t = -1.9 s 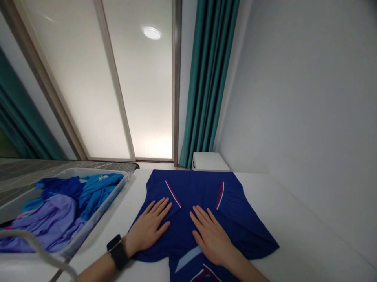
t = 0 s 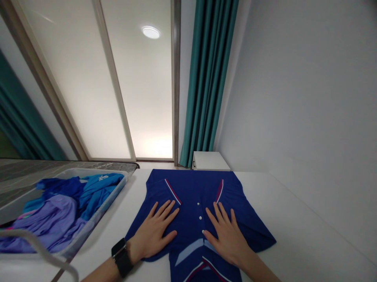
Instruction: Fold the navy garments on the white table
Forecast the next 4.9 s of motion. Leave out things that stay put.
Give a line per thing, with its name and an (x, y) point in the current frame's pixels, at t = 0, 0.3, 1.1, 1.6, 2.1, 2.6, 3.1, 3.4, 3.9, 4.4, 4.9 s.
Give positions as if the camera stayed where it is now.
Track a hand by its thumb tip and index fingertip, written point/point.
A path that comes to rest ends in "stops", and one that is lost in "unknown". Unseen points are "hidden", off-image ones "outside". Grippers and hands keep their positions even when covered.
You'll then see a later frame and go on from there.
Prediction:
navy polo shirt with striped trim: (199, 215) (199, 215) (199, 215) (199, 215) (199, 215) (199, 215) (199, 215) (199, 215) (199, 215) (183, 192) (182, 197)
left hand: (176, 232)/(182, 209) (170, 229)/(176, 208) (164, 237)/(170, 211) (167, 249)/(175, 221) (166, 246)/(174, 219) (168, 189)/(170, 178) unknown

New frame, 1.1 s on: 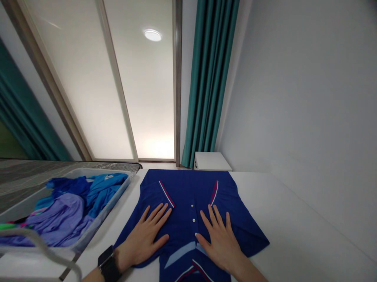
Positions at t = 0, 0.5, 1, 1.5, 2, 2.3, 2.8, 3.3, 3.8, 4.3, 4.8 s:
navy polo shirt with striped trim: (193, 218) (193, 218) (193, 218) (193, 218) (193, 218) (193, 218) (193, 218) (190, 210) stops
left hand: (167, 235)/(173, 210) (171, 247)/(178, 219) (170, 243)/(178, 218) (171, 189)/(173, 179) unknown
right hand: (197, 235)/(200, 211) (196, 250)/(194, 220) (196, 247)/(193, 219) (200, 194)/(199, 185) (199, 191)/(199, 183) (199, 191)/(199, 182) (199, 191)/(198, 183) (199, 192)/(198, 183) (199, 193)/(199, 184) (191, 189)/(188, 181) (166, 177)/(165, 178)

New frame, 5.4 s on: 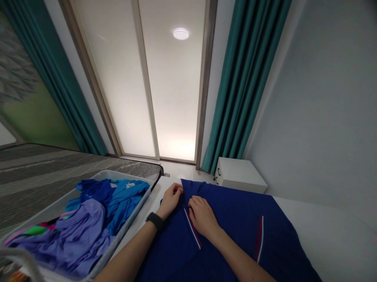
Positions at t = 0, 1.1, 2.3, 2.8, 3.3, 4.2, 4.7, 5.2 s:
navy polo shirt with striped trim: (226, 237) (226, 235) (227, 238) (228, 235) (222, 248) (221, 248) (220, 244) (220, 244)
left hand: (179, 189)/(183, 188) (188, 176)/(187, 179) (186, 187)/(184, 188) (184, 177)/(187, 177) (186, 222)/(190, 222) (199, 207)/(204, 208) (246, 215)/(251, 218) (252, 207)/(256, 211)
right hand: (192, 208)/(188, 208) (194, 206)/(190, 207) (195, 207)/(186, 202) (200, 199)/(195, 190) (203, 197)/(198, 190) (214, 189)/(206, 189) (255, 208)/(249, 209) (263, 212)/(256, 210)

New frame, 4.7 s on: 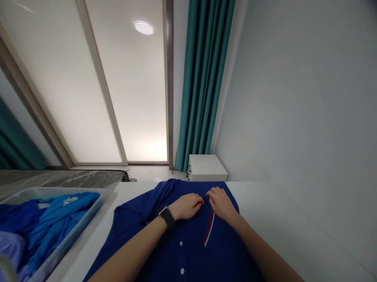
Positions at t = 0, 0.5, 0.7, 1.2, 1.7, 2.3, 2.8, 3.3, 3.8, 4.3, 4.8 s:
left hand: (201, 204)/(206, 205) (208, 196)/(212, 198) (208, 195)/(212, 199) (208, 195)/(212, 198) (206, 194)/(211, 187) (208, 198)/(212, 199) (208, 197)/(212, 198) (203, 192)/(207, 191) (203, 192)/(205, 195) (204, 192)/(206, 194) (203, 191)/(207, 187)
right hand: (211, 196)/(206, 197) (217, 197)/(212, 197) (221, 186)/(216, 186) (222, 180)/(221, 183) (220, 185)/(219, 189) (214, 186)/(211, 182) (211, 180)/(209, 182) (211, 195)/(210, 199) (221, 182)/(218, 184) (213, 183)/(211, 181) (211, 191)/(208, 189)

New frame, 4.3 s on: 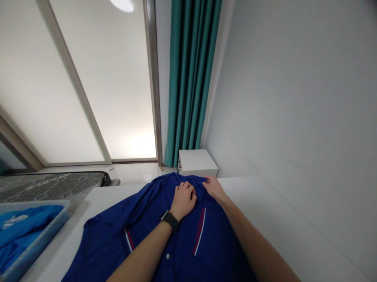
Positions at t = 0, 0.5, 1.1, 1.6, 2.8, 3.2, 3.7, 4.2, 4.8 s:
navy polo shirt with striped trim: (173, 244) (172, 245) (172, 247) (169, 248) (168, 246) (167, 240) (166, 219) (171, 221) (168, 236)
left hand: (193, 193)/(195, 195) (192, 191)/(196, 187) (192, 190)/(194, 189) (189, 194)/(192, 188) (112, 210)/(108, 212) (112, 173)/(108, 172) (111, 145)/(108, 144) (103, 152)/(99, 151) (107, 176)/(103, 178)
right hand: (203, 182)/(201, 179) (201, 191)/(197, 190) (197, 190)/(196, 192) (196, 192)/(195, 193) (201, 187)/(199, 185) (209, 169)/(210, 170) (216, 146)/(217, 147) unknown

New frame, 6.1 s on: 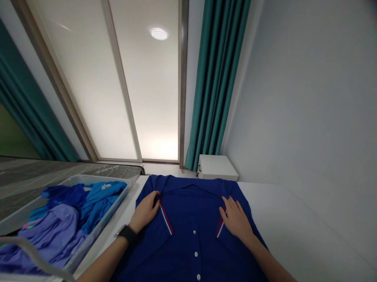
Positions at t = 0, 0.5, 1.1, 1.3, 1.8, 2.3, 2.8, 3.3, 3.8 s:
navy polo shirt with striped trim: (194, 231) (195, 237) (193, 226) (194, 222) (194, 226) (194, 232) stops
left hand: (160, 200)/(162, 195) (155, 205)/(156, 200) (144, 155)/(146, 156) (145, 153)/(148, 154) (144, 166)/(144, 167) unknown
right hand: (221, 208)/(223, 197) (226, 216)/(226, 204) (241, 163)/(241, 157) (240, 160)/(240, 155) (248, 174)/(245, 175) (248, 197)/(244, 195) (249, 202)/(244, 200) (249, 204)/(245, 201) (236, 203)/(233, 198)

